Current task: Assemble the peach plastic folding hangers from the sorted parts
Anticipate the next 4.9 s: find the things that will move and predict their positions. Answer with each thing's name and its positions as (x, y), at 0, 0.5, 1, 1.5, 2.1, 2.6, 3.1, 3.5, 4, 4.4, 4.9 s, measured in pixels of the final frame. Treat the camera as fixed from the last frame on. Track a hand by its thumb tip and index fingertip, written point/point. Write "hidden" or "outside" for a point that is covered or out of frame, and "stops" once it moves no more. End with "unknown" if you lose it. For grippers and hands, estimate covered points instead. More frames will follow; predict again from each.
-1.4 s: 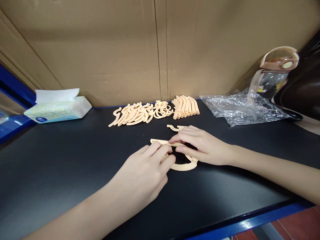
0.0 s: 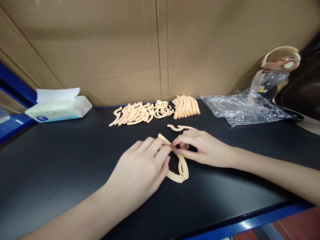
peach plastic folding hanger: (172, 159) (169, 161) (165, 163) (163, 162) (161, 159) stops
left hand: (166, 158)/(169, 153) (160, 152)/(164, 153) (158, 151)/(158, 154) (159, 149)/(160, 148) (152, 149)/(160, 146) (150, 149)/(160, 145) (150, 149)/(161, 146) (151, 149)/(160, 147) (151, 149)/(160, 147) (152, 150)/(161, 147) (150, 149)/(165, 148)
right hand: (177, 153)/(174, 151) (176, 159)/(171, 150) (177, 158)/(169, 149) (178, 158)/(165, 149) (178, 157)/(169, 148) (178, 157)/(168, 148) (178, 157)/(168, 148) (178, 157)/(169, 148) (178, 157)/(168, 148) (178, 156)/(169, 148) (178, 151)/(170, 145)

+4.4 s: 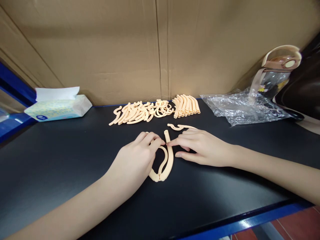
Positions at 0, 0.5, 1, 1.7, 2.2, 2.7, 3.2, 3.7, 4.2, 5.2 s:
small peach plastic hanger clip: (179, 127) (179, 127) (179, 128) (188, 135) (189, 135) (188, 136) (185, 135) (187, 132) (185, 134) (184, 136)
left hand: (152, 149)/(161, 147) (150, 149)/(165, 147) (146, 152)/(168, 152) (145, 152)/(167, 153) (172, 160)/(168, 157) (165, 161)/(163, 165) (168, 159)/(164, 162) (168, 158)/(166, 162) (166, 157)/(166, 158) (167, 155)/(163, 161)
right hand: (178, 155)/(169, 147) (178, 150)/(170, 144) (182, 134)/(174, 130) (180, 138)/(181, 133) (181, 136)/(185, 135) (181, 137)/(187, 139) (178, 137)/(184, 138) (183, 132)/(186, 134) (181, 135)/(178, 138) (179, 139)/(182, 143)

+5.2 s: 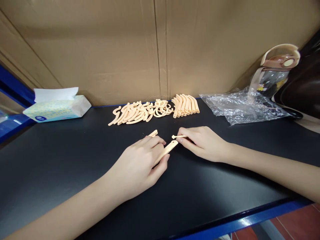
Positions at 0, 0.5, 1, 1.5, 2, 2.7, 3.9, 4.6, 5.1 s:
small peach plastic hanger clip: (183, 136) (185, 135) (184, 138) (186, 136) (186, 135) (186, 138) (185, 145) stops
left hand: (166, 155)/(163, 160) (167, 152)/(164, 157) (170, 151)/(167, 160) (169, 150)/(165, 158) (170, 150)/(168, 158) (170, 151)/(171, 156) (169, 153)/(173, 153) (169, 153)/(172, 155) (171, 153)/(171, 157)
right hand: (178, 139)/(182, 142) (178, 141)/(181, 145) (173, 148)/(184, 148) (174, 145)/(178, 142) (176, 143)/(187, 145) (176, 143)/(189, 146) (179, 148)/(188, 147) stops

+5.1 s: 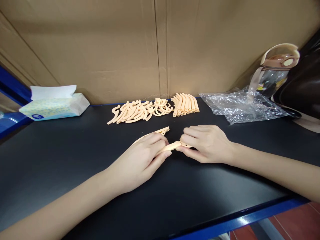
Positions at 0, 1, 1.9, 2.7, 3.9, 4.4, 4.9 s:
peach plastic folding hanger: (158, 147) (153, 148) (151, 147) (151, 148) (155, 150) stops
small peach plastic hanger clip: (186, 145) (177, 137) (176, 133) (171, 140) (169, 146) (166, 155) (163, 157)
left hand: (171, 152)/(171, 156) (158, 138)/(157, 136) (150, 132)/(153, 138) (147, 133)/(152, 131) (152, 135)/(155, 133) stops
right hand: (178, 148)/(187, 146) (184, 148)/(180, 151) (184, 138)/(178, 142) (178, 153)/(178, 148) (180, 166)/(175, 160) (180, 163)/(173, 160) (181, 160)/(175, 162)

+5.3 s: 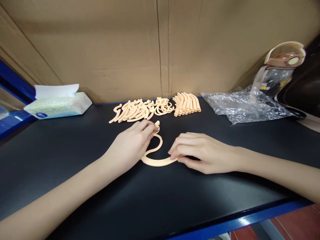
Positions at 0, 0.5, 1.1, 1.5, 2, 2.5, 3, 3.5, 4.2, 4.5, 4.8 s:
peach plastic folding hanger: (157, 148) (160, 149) (161, 149) (167, 149) (173, 150) (174, 146) (172, 144) (166, 146) (145, 138) (134, 138) (129, 136)
left hand: (153, 134)/(157, 132) (155, 139)/(163, 137) (156, 140)/(165, 137) (157, 139)/(165, 136) (156, 146)/(167, 135) (166, 157)/(171, 137) (164, 156)/(170, 134) (170, 159)/(170, 138) (147, 148)/(153, 131) (134, 147)/(144, 132) (133, 143)/(141, 130)
right hand: (181, 159)/(175, 163) (184, 149)/(174, 155) (181, 145)/(174, 146) (182, 140)/(177, 141) (181, 139)/(178, 138) (178, 151)/(173, 142) (177, 159)/(172, 136) (177, 159)/(171, 137) (179, 148)/(172, 137) stops

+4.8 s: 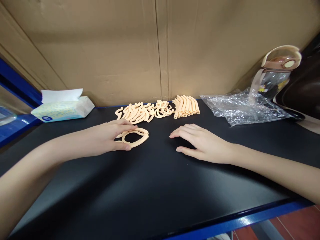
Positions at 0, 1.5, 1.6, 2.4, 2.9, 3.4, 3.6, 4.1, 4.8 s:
peach plastic folding hanger: (130, 138) (123, 137) stops
pair of curved peach hanger arms: (194, 105) (194, 105) (194, 105) (194, 105) (193, 104) (192, 104) (194, 97) (180, 121) (171, 152)
left hand: (134, 145)/(142, 132) (168, 158)/(175, 141) (168, 158)/(174, 143) (166, 157)/(173, 146) (166, 157)/(174, 147) (166, 157)/(174, 146) (166, 157)/(174, 147) (165, 158)/(172, 147) (168, 159)/(160, 155)
right hand: (179, 150)/(172, 140) (178, 147)/(174, 143) (178, 145)/(173, 140) (180, 99)/(193, 97) (189, 99)/(194, 97) (190, 100)/(193, 96) (190, 96)/(193, 91) (181, 123)/(177, 119) (176, 155)/(174, 153)

